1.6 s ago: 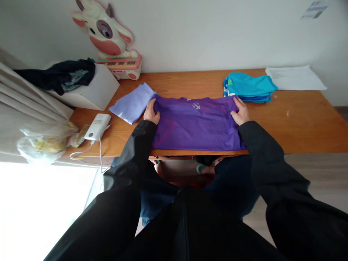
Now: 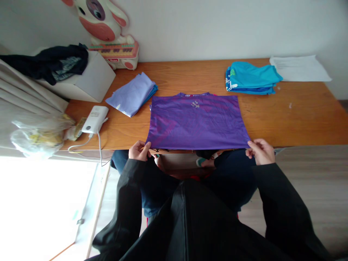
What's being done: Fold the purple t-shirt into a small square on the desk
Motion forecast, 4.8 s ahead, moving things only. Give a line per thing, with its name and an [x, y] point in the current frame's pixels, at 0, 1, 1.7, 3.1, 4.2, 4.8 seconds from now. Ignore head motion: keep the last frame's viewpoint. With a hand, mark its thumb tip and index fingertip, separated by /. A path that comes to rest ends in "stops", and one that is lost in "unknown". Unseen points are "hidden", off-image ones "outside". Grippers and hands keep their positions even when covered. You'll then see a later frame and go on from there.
purple t-shirt: [197, 122] [197, 121] [196, 127] [195, 125] [190, 124] [190, 125]
left hand: [152, 142]/[147, 148] [140, 137]/[140, 139] [155, 114]/[153, 114] [188, 125]/[187, 112] [175, 124]/[167, 111] [163, 130]/[155, 119]
right hand: [246, 142]/[253, 144] [263, 139]/[265, 138] [241, 116]/[242, 117] [195, 124]/[192, 113] [193, 124]/[191, 112] [192, 126]/[190, 114]

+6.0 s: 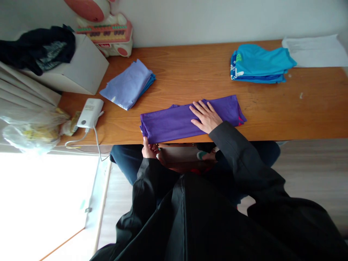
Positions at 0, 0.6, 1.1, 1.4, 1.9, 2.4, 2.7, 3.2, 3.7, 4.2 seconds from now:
purple t-shirt: [190, 120] [188, 121] [180, 117] [165, 115] [188, 113] [189, 109] [192, 111] stops
left hand: [145, 134]/[149, 147] [151, 139]/[156, 148] [130, 128]/[140, 117] [109, 118]/[120, 109] [164, 101]/[172, 96] [184, 128]/[174, 104] [175, 126]/[175, 104] [174, 132]/[186, 118] [174, 132]/[186, 117] [178, 134]/[187, 118]
right hand: [193, 121]/[190, 107] [192, 121]/[188, 108] [182, 117]/[179, 104] [199, 96]/[187, 96] [209, 93]/[194, 98] [199, 111]/[198, 101] [206, 113]/[205, 100] [210, 116]/[205, 98] [213, 111]/[212, 96] [214, 110]/[214, 95]

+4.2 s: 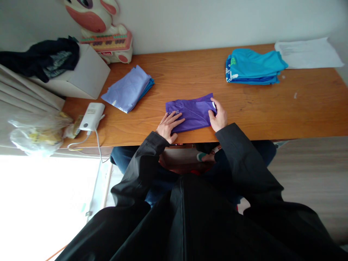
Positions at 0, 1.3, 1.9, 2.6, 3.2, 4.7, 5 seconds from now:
left hand: [176, 135]/[184, 119] [178, 121]/[172, 108] stops
right hand: [210, 112]/[210, 97] [199, 116]/[199, 105] stops

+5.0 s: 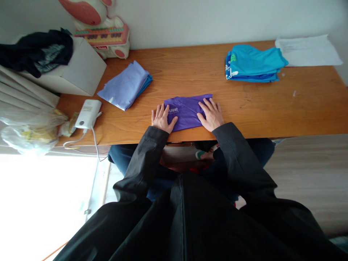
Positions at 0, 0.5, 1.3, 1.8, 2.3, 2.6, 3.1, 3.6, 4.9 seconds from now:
left hand: [177, 118]/[169, 106] [177, 118]/[168, 105] [177, 118]/[168, 106] [176, 118]/[169, 105] [170, 116]/[169, 106] [167, 118]/[169, 105] [168, 117]/[169, 106] [168, 117]/[169, 106] [168, 115]/[166, 114]
right hand: [199, 114]/[199, 103] [198, 114]/[199, 102] [199, 114]/[198, 102] [199, 114]/[199, 102] [198, 114]/[199, 103] [198, 114]/[199, 102] [199, 114]/[199, 102] [198, 114]/[199, 102] [204, 107]/[207, 98]

